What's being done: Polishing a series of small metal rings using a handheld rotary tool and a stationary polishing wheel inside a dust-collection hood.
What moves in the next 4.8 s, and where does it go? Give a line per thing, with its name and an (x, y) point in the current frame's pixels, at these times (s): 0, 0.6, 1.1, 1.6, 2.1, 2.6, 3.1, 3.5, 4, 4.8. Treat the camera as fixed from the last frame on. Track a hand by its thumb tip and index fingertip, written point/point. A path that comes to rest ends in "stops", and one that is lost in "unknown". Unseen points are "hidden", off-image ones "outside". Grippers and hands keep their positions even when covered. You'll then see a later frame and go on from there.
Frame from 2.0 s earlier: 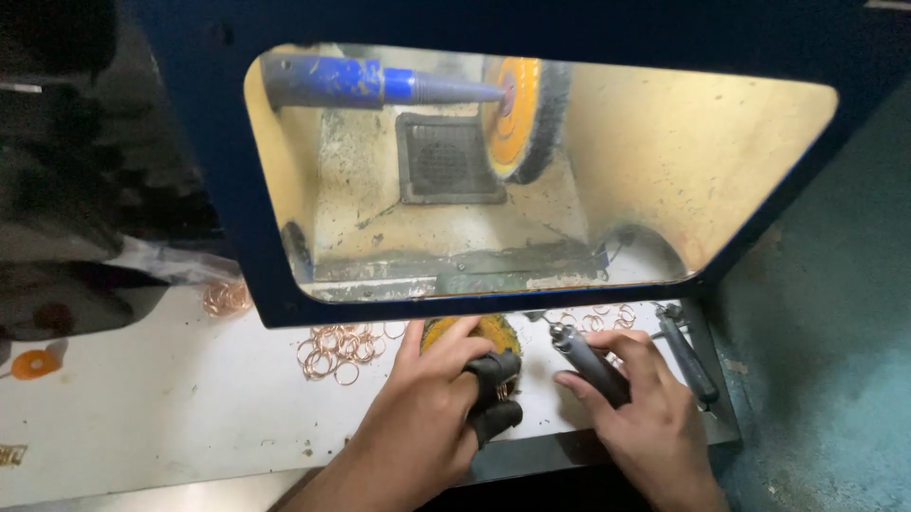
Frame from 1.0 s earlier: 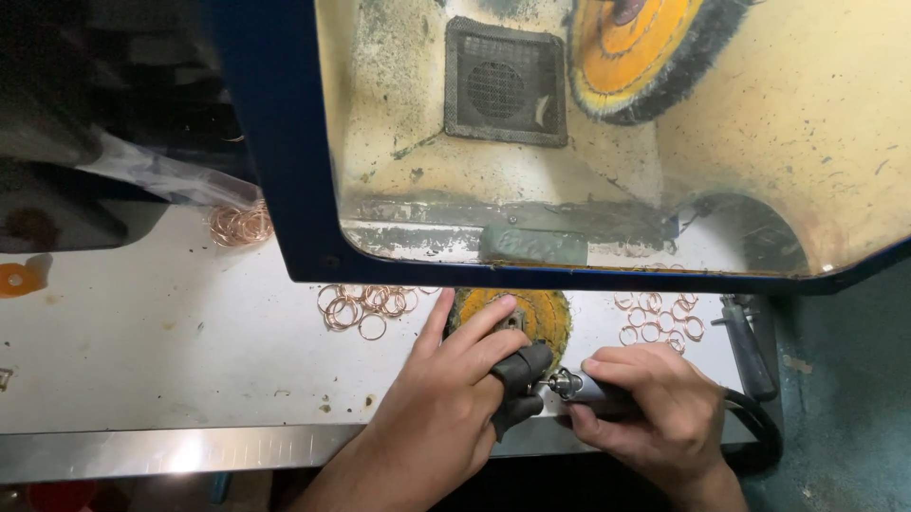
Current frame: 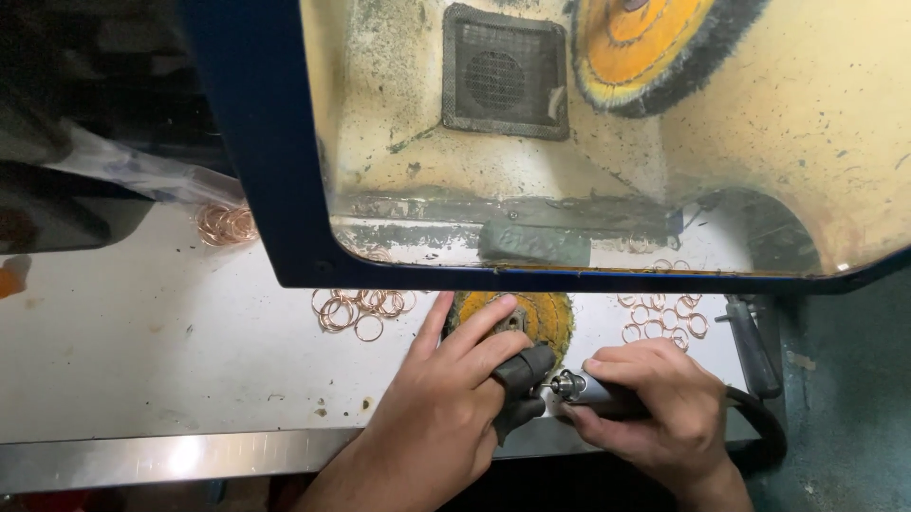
left hand: (478, 416)/(498, 404) (477, 416)/(491, 412) (481, 411)/(500, 403) (477, 414)/(504, 402) (481, 411)/(508, 397) (484, 405)/(534, 375) (487, 401)/(536, 375) (483, 411)/(535, 376) (480, 412)/(504, 401) (488, 400)/(547, 364)

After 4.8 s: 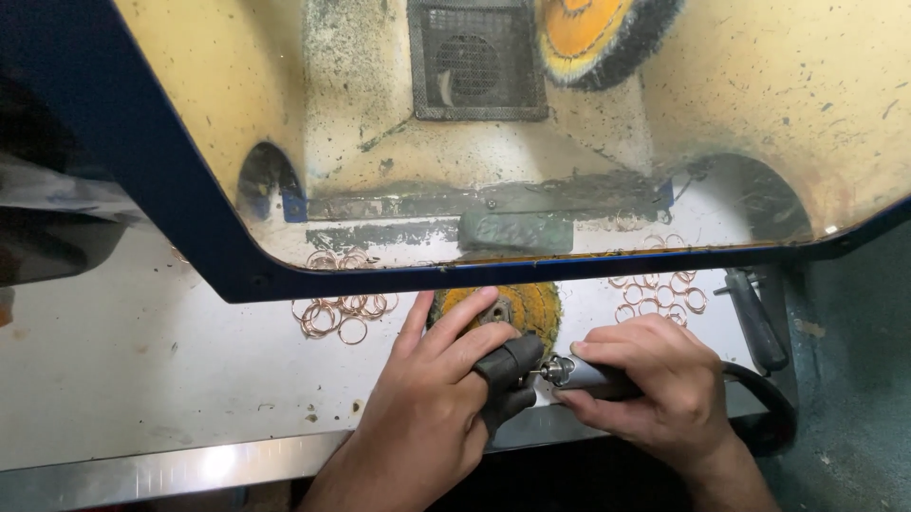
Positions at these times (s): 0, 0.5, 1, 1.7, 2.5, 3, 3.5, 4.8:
grey handheld rotary tool: (584, 375) (585, 378) (585, 377) (664, 356) (665, 355) hidden hidden hidden
left hand: (476, 394)/(531, 354) (484, 391)/(533, 357) (477, 399)/(514, 375) (487, 412)/(501, 385) (364, 364)/(325, 322) (295, 368)/(279, 333) (255, 369)/(266, 321) (425, 434)/(463, 372)
right hand: (560, 390)/(580, 347) (563, 395)/(582, 350) (561, 392)/(582, 348) (635, 360)/(673, 333) (632, 355)/(671, 326) unknown

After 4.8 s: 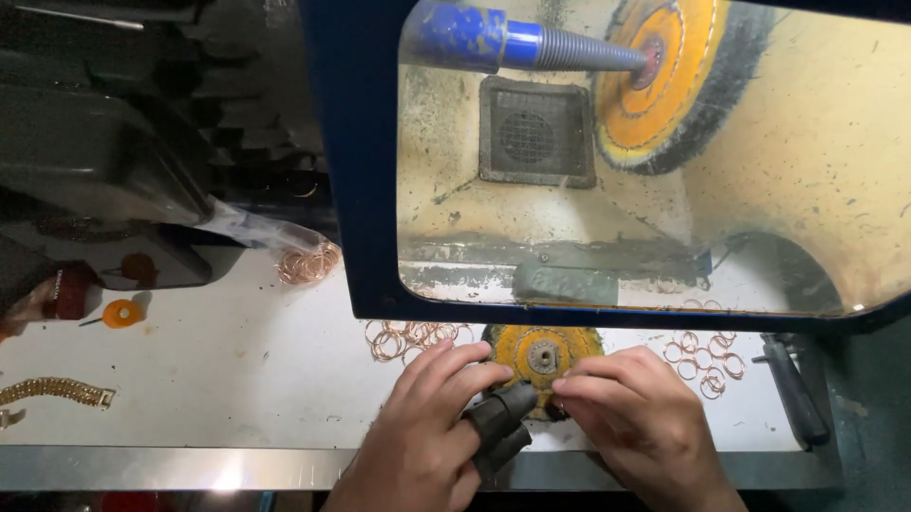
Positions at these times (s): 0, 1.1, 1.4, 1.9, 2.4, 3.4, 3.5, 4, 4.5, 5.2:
left hand: (470, 455)/(509, 401) (558, 422)/(563, 380) (552, 423)/(558, 390) (530, 423)/(532, 383) (526, 414)/(534, 378) (528, 426)/(542, 382) (544, 418)/(541, 393) (543, 430)/(553, 398) (541, 426)/(547, 393) (538, 433)/(543, 407)
right hand: (567, 401)/(556, 389) (593, 423)/(566, 413) (589, 435)/(571, 409) (592, 438)/(568, 409) (589, 438)/(564, 414) (581, 431)/(568, 408) (580, 437)/(568, 408) (581, 435)/(577, 418) (629, 415)/(607, 399) (587, 451)/(572, 413)

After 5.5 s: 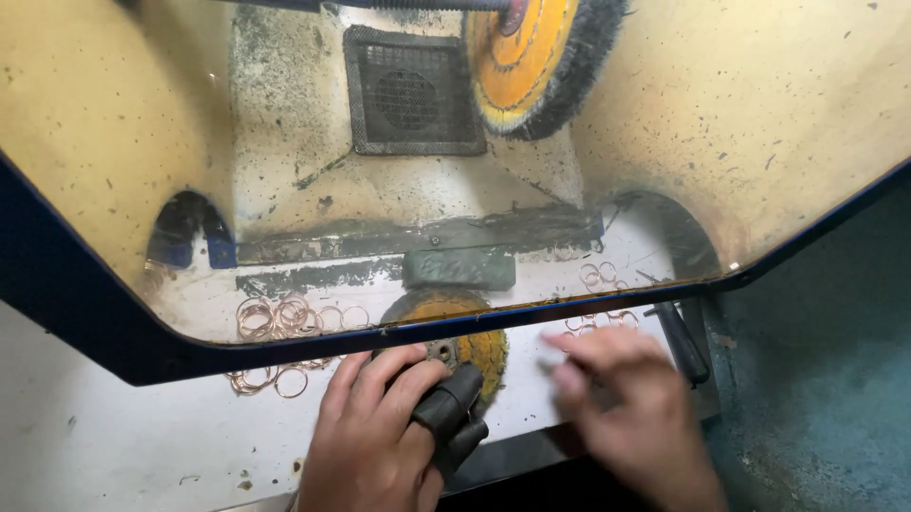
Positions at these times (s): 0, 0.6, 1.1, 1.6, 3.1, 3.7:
left hand: (438, 453)/(447, 411) (433, 454)/(430, 443) (433, 448)/(435, 434) (433, 447)/(434, 435) (425, 443)/(438, 428) (426, 445)/(447, 416)
right hand: (559, 375)/(550, 340) (557, 354)/(560, 342) (505, 407)/(486, 398) (488, 418)/(479, 410) (487, 405)/(492, 398) (468, 387)/(496, 392)

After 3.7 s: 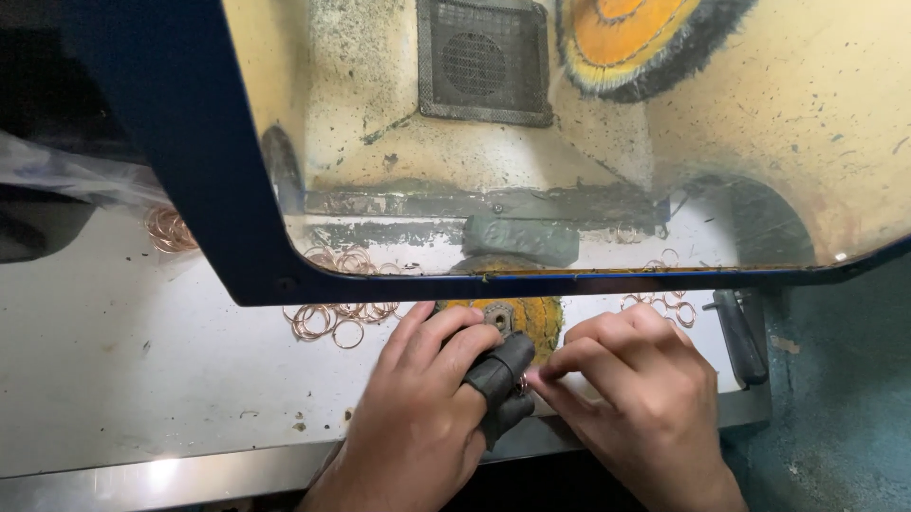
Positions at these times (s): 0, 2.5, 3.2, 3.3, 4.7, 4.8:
grey handheld rotary tool: hidden hidden (606, 311) (605, 310) (601, 388) (598, 385)
small copper rings: (522, 384) (478, 426) (541, 344) (540, 343) (538, 388) (538, 386)
left hand: (475, 412)/(498, 386) (489, 450)/(468, 410) (511, 362)/(526, 340) (523, 364)/(514, 350) (486, 416)/(526, 379) (488, 412)/(523, 380)

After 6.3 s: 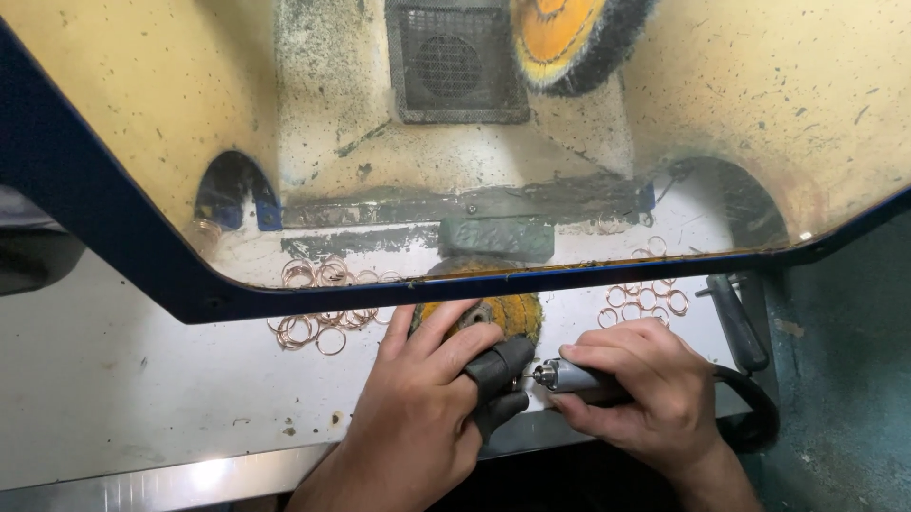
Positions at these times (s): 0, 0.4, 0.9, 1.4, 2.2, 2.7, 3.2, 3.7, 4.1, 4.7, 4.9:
grey handheld rotary tool: (574, 378) (574, 380) (575, 379) (577, 380) (576, 378) (575, 380) (575, 377) (575, 381) (576, 379) (647, 363) (643, 362)
left hand: (482, 401)/(512, 361) (482, 400)/(511, 365) (474, 403)/(511, 365) (471, 407)/(508, 367) (479, 400)/(508, 367) (483, 397)/(514, 358) (490, 398)/(515, 360) (483, 401)/(512, 364) (466, 420)/(481, 400) (481, 417)/(509, 380) (432, 413)/(450, 355)
right hand: (553, 390)/(571, 350) (554, 393)/(568, 350) (556, 393)/(570, 351) (555, 393)/(570, 350) (554, 391)/(572, 350) (553, 395)/(570, 352) (554, 394)/(570, 350) (556, 397)/(570, 352) (552, 394)/(568, 353) (614, 369)/(654, 341) (613, 363)/(649, 335)

